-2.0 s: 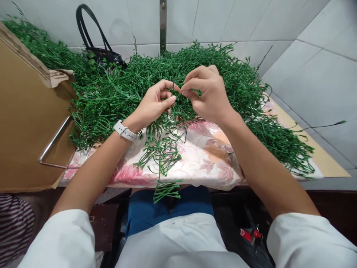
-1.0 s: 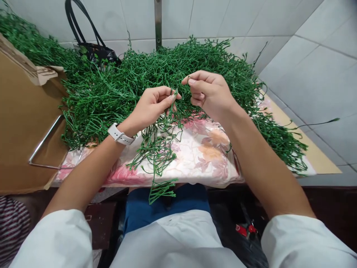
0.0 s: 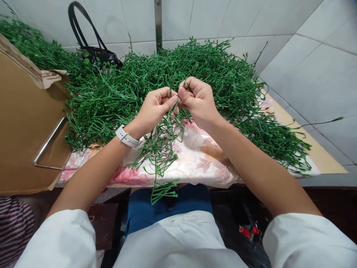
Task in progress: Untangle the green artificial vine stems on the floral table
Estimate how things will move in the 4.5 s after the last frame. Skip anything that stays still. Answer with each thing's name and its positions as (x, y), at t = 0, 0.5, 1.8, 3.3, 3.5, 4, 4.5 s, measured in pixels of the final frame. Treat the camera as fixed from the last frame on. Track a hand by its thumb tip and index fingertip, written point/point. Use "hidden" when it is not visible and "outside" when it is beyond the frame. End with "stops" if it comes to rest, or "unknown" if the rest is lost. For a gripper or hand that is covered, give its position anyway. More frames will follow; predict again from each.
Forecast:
tangled bunch of green vine stems: (173, 101) (176, 106) (171, 102) (159, 96) (169, 103) (167, 105) (158, 98)
green artificial vine sprig: hidden hidden hidden (191, 90) (185, 99) (188, 105) (204, 98)
left hand: (183, 96)/(174, 104) (184, 99)/(182, 106) (178, 90)/(169, 96) (169, 88)/(166, 88) (182, 97)/(175, 100) (179, 106)/(170, 113) (172, 97)/(160, 105)
right hand: (170, 86)/(183, 96) (208, 69)/(217, 71) (173, 96)/(181, 99) (181, 86)/(191, 93) (176, 90)/(182, 98) (183, 105)/(180, 107) (188, 93)/(191, 101)

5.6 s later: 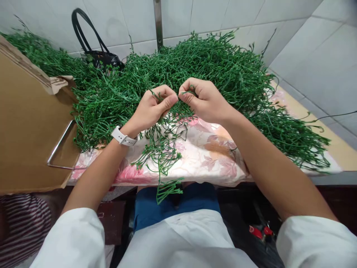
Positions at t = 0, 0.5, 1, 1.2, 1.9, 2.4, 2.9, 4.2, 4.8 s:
tangled bunch of green vine stems: (167, 100) (166, 105) (138, 92) (151, 97) (163, 102) (171, 107) (173, 113) (164, 110) (155, 105)
green artificial vine sprig: (190, 92) (187, 102) (293, 61) (215, 84) (194, 90) (188, 98) (186, 104) (189, 101) (279, 130)
left hand: (184, 98)/(175, 105) (182, 98)/(168, 107) (157, 65)/(147, 88) (165, 65)/(162, 88) (185, 92)/(175, 104) (176, 106)/(173, 110) (173, 116)/(171, 119) (178, 81)/(182, 94) (165, 69)/(169, 93)
right hand: (175, 96)/(183, 100) (175, 108)/(185, 111) (263, 2)/(270, 48) (215, 49)/(219, 74) (178, 93)/(188, 100) (168, 101)/(184, 106) (187, 102)/(190, 106) (176, 105)/(186, 111) (264, 127)/(265, 125)

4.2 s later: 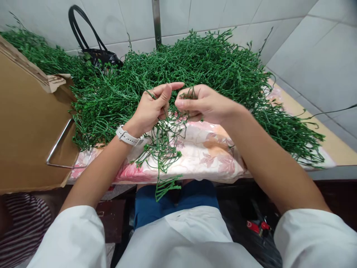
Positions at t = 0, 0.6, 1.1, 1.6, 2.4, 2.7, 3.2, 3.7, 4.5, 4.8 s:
tangled bunch of green vine stems: (163, 108) (154, 103) (152, 101) (153, 101) (173, 97) (174, 97) (169, 99) (169, 100) (173, 100) (173, 102)
green artificial vine sprig: (187, 98) (276, 126) hidden hidden hidden hidden hidden hidden hidden hidden
left hand: (177, 78)/(181, 91) (164, 66)/(168, 91) (166, 70)/(167, 90) (150, 64)/(166, 88) (176, 97)/(175, 97) (176, 94)/(176, 100) (169, 98)/(172, 97) (173, 85)/(169, 94) (175, 98)/(171, 96) (165, 101)/(168, 99)
right hand: (175, 101)/(185, 108) (261, 123)/(262, 121) (265, 118)/(263, 106) (152, 110)/(161, 115) (182, 72)/(192, 82) (189, 68)/(200, 80) (212, 45)/(218, 68) (172, 98)/(177, 89) (180, 95)/(177, 90) (179, 94)/(177, 95)

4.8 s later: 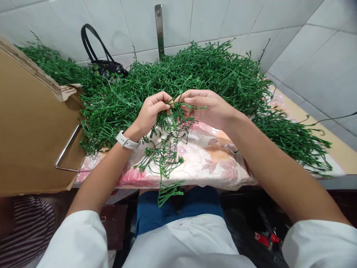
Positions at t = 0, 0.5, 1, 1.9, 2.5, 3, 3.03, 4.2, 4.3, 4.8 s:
tangled bunch of green vine stems: (176, 109) (177, 111) (177, 108) (174, 109) (174, 106) (171, 107) (171, 107) (179, 116) (178, 116) (178, 111)
green artificial vine sprig: hidden hidden hidden hidden hidden hidden hidden (187, 92) (192, 92) (195, 97)
left hand: (168, 109)/(170, 107) (177, 104)/(170, 109) (182, 99)/(173, 109) (176, 93)/(174, 102) (176, 102)/(175, 101) (175, 106)/(177, 105) (175, 106)/(177, 105) (188, 113)/(177, 120) (184, 110)/(175, 118) (183, 99)/(175, 112)
right hand: (181, 103)/(180, 103) (177, 107)/(178, 108) (176, 104)/(181, 103) (179, 101)/(177, 108) (183, 104)/(185, 110) (171, 121)/(176, 102) (171, 121)/(176, 101) (190, 103)/(193, 112) (194, 103)/(196, 112) (183, 93)/(185, 99)

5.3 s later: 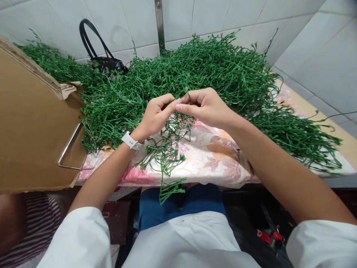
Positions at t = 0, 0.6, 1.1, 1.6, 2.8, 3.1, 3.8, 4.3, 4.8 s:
tangled bunch of green vine stems: (176, 110) (179, 118) (165, 98) (172, 98) (176, 104) (177, 104) (178, 106) (181, 116) (180, 124)
green artificial vine sprig: (189, 98) (195, 106) (207, 98) (197, 98) (196, 101) (197, 106) (195, 103) (195, 104) (196, 107)
left hand: (188, 99)/(168, 114) (194, 113)/(175, 124) (168, 83)/(176, 87) (173, 98)/(175, 92) (185, 110)/(175, 99) (186, 112)/(177, 103) (185, 110)/(173, 108) (188, 130)/(175, 125) (186, 133)/(173, 128)
right hand: (171, 110)/(182, 113) (181, 117)/(194, 119) (189, 84)/(204, 97) (190, 95)/(187, 92) (177, 105)/(181, 111) (181, 100)/(188, 107) (180, 107)/(188, 106) (189, 124)/(187, 124) (190, 133)/(193, 131)

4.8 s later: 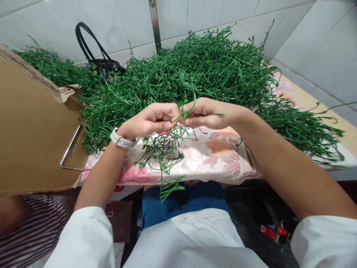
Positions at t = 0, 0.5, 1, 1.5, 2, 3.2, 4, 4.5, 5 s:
tangled bunch of green vine stems: (175, 121) (155, 95) (159, 92) (162, 93) (172, 98) (161, 93) (155, 88) (160, 86) (158, 87)
green artificial vine sprig: (191, 104) (199, 96) (200, 97) (204, 89) (201, 89) (202, 89) (244, 72) (281, 116) hidden
left hand: (181, 130)/(169, 126) (162, 86)/(160, 88) (164, 85)/(167, 82) (172, 90)/(170, 88) (179, 97)/(173, 97) (163, 82)/(162, 94) (156, 84)/(160, 80) (161, 85)/(163, 79) (157, 80)/(156, 88)
right hand: (186, 130)/(190, 128) (180, 91)/(182, 100) (188, 88)/(195, 97) (191, 67)/(203, 88) (176, 95)/(184, 96) (176, 95)/(186, 100) (209, 95)/(224, 105) (274, 116)/(268, 116) (186, 162)/(181, 127)

